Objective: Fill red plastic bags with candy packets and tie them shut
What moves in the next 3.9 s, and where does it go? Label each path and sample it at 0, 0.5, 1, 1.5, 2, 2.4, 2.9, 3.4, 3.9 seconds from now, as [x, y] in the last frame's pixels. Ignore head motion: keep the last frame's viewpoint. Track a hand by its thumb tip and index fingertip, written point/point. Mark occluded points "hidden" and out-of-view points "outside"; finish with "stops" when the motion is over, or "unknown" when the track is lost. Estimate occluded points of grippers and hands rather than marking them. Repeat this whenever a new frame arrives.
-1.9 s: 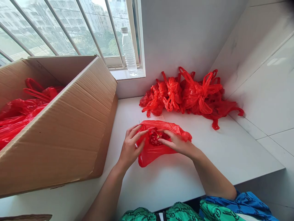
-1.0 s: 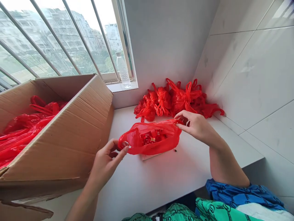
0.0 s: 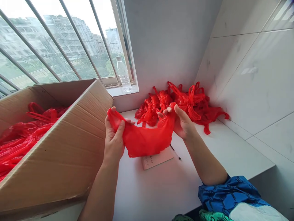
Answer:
red plastic bag of candy: [146, 139] [151, 151] [151, 146] [150, 147] [147, 146] [150, 147] [150, 151] stops
left hand: [125, 121]/[116, 109] [154, 142]/[159, 132] [149, 133]/[147, 125] [144, 129]/[149, 126] [132, 130]/[131, 126] [143, 144]/[143, 136] [149, 146]/[147, 137] [149, 147]/[148, 138] [149, 148]/[148, 140]
right hand: [176, 105]/[170, 108] [145, 137]/[138, 132] [151, 122]/[146, 119] [150, 132]/[151, 130] [170, 153]/[177, 155] [157, 158]/[156, 133] [148, 153]/[148, 136] [148, 154]/[148, 138] [148, 155]/[147, 141]

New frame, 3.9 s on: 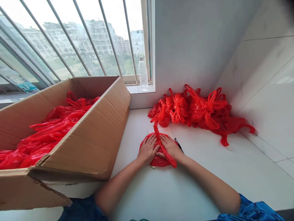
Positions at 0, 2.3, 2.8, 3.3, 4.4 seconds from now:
red plastic bag of candy: [159, 150] hidden hidden [88, 97] [88, 97]
red plastic bag of candy: [231, 126] [231, 126] [231, 126] [230, 118] [162, 140]
right hand: [157, 152]/[158, 138] [184, 156]/[180, 155] [228, 131]/[227, 131] [240, 119]/[239, 124] [167, 143]/[168, 142]

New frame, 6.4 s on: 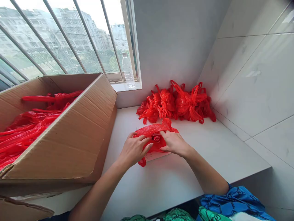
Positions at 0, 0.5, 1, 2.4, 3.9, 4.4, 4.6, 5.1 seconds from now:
left hand: [151, 143]/[153, 140] [148, 150]/[149, 138] [148, 141]/[147, 134] [148, 132]/[145, 140] [149, 133]/[144, 142] [147, 146]/[146, 148] [148, 150]/[143, 153] [144, 149]/[146, 148]
right hand: [161, 150]/[161, 136] [156, 139]/[156, 135] [162, 137]/[159, 132] [153, 140]/[154, 145] [151, 146]/[153, 144] [159, 130]/[161, 133] [160, 135]/[160, 138] [154, 145]/[153, 143]

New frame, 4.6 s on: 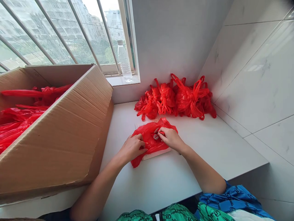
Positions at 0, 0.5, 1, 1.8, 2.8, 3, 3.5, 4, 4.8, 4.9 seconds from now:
left hand: [146, 148]/[141, 152] [143, 147]/[144, 147] [146, 147]/[144, 148] [147, 139]/[148, 140] [148, 144]/[148, 143] [148, 141]/[147, 137] [150, 135]/[148, 141] [149, 136]/[151, 126] [149, 133]/[150, 132] [150, 134]/[150, 134]
right hand: [159, 133]/[159, 136] [153, 143]/[152, 140] [150, 140]/[151, 142] [160, 131]/[161, 131] [155, 141]/[158, 139] [155, 137]/[157, 136] [154, 134]/[156, 139] [157, 132]/[154, 127] [154, 131]/[151, 129] [154, 131]/[153, 132]

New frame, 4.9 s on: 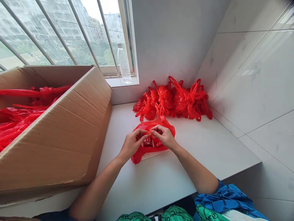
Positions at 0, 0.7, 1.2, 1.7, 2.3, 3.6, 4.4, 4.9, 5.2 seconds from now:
red plastic bag of candy: [152, 139] [150, 138] [150, 137] [144, 134] [149, 147] [143, 142] [151, 136] [149, 138] [149, 139]
left hand: [148, 134]/[148, 134] [138, 158]/[138, 145] [127, 147]/[125, 134] [104, 118]/[95, 111] [152, 118]/[156, 115] [132, 119]/[132, 116] [151, 137]/[148, 126] [148, 135]/[146, 126] [148, 136]/[146, 127]
right hand: [152, 131]/[151, 133] [158, 148]/[157, 142] [166, 124]/[170, 118] [189, 92]/[185, 98] [141, 128]/[139, 116] [164, 134]/[163, 134] [150, 145]/[148, 122] [147, 142]/[147, 124] [147, 143]/[147, 126]

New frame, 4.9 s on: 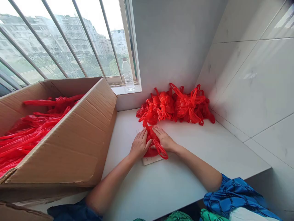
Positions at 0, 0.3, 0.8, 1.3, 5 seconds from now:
left hand: [151, 139]/[149, 130] [151, 140]/[150, 131] [152, 141]/[150, 132] [152, 141]/[150, 134] [145, 173]/[149, 176]
right hand: [151, 146]/[151, 128] [151, 147]/[151, 130] [151, 149]/[151, 132] [151, 148]/[151, 133] [182, 111]/[182, 107]

